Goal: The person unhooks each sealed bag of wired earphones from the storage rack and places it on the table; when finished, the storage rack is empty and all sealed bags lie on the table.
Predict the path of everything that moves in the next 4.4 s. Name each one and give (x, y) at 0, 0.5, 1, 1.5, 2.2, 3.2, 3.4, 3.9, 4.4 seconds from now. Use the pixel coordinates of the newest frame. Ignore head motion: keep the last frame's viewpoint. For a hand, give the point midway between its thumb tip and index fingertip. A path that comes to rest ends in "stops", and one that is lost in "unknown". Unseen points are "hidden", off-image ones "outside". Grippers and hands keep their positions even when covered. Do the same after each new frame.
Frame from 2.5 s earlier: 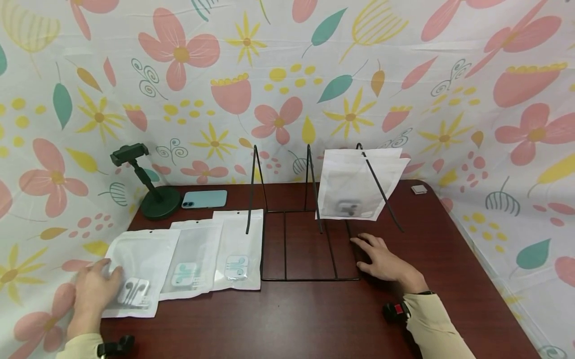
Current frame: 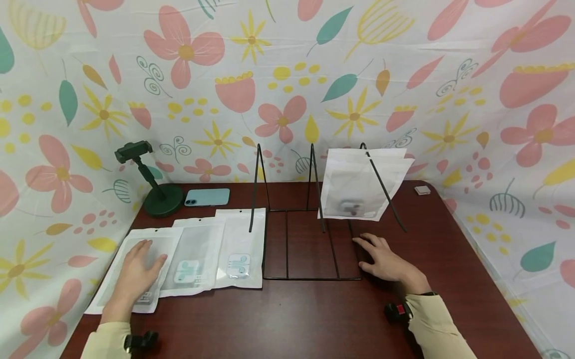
left hand: (167, 249) (204, 244) (228, 244) (249, 245) (273, 247) (290, 249) (293, 250) (299, 255) unknown
right hand: (366, 250) (366, 250) (366, 250) (366, 251) (366, 250) (366, 251) (366, 251) (367, 251) (375, 241)

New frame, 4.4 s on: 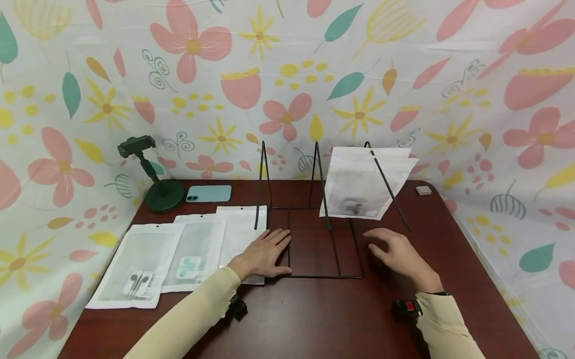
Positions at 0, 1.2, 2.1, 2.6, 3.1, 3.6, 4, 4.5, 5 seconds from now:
white sealed bag of black earphones: (364, 183) (364, 183) (364, 183) (365, 184) (370, 193) (373, 200) (373, 201) (377, 210) (380, 220)
right hand: (377, 240) (412, 197) (393, 191) (397, 195) (403, 202) (407, 210) (408, 214) (412, 222) (417, 232)

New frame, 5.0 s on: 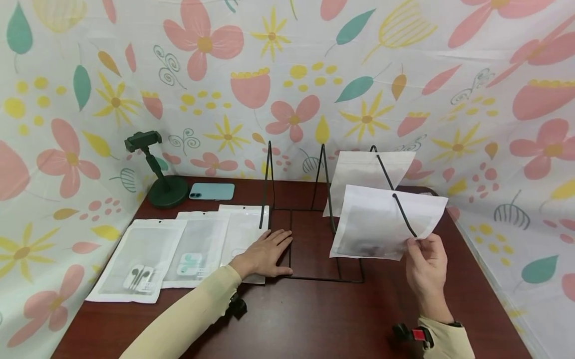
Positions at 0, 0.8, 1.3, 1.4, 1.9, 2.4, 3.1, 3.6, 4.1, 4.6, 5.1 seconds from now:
white sealed bag of black earphones: (385, 224) (394, 242) (398, 249) (398, 250) (405, 257) (412, 270) (428, 273) (417, 259) (408, 253) (401, 254) (399, 254)
right hand: (421, 238) (431, 252) (435, 259) (436, 260) (441, 268) (450, 278) (466, 282) (457, 265) (447, 254) (440, 252) (437, 249)

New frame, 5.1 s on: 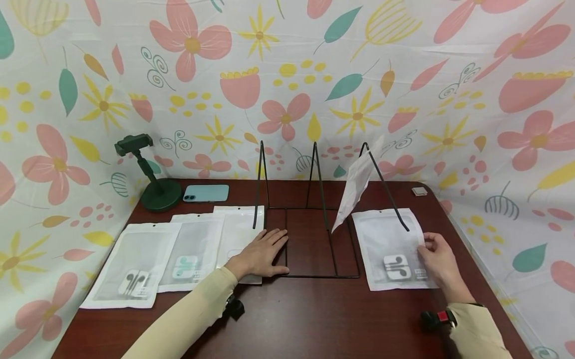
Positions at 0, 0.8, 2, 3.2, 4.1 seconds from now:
right hand: (431, 243) (426, 247) (408, 214) (391, 183) (381, 191)

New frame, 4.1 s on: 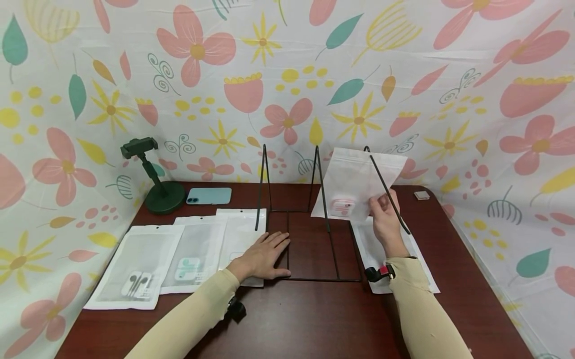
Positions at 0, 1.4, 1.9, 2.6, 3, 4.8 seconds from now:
white sealed bag of pink earphones: (357, 185) (369, 200) (373, 206) (380, 222) (383, 228) (396, 250)
right hand: (382, 194) (394, 209) (400, 216) (408, 230) (408, 234) (420, 251)

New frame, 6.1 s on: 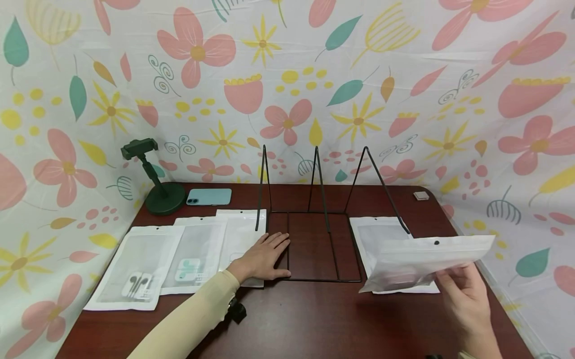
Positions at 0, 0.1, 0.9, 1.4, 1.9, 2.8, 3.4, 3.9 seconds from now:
white sealed bag of pink earphones: (424, 263) (430, 262) (469, 253) (474, 254) (464, 256) (447, 257) (441, 259) (439, 260)
right hand: (449, 262) (456, 263) (507, 261) (518, 257) (509, 252) (479, 245) (474, 248) (474, 253)

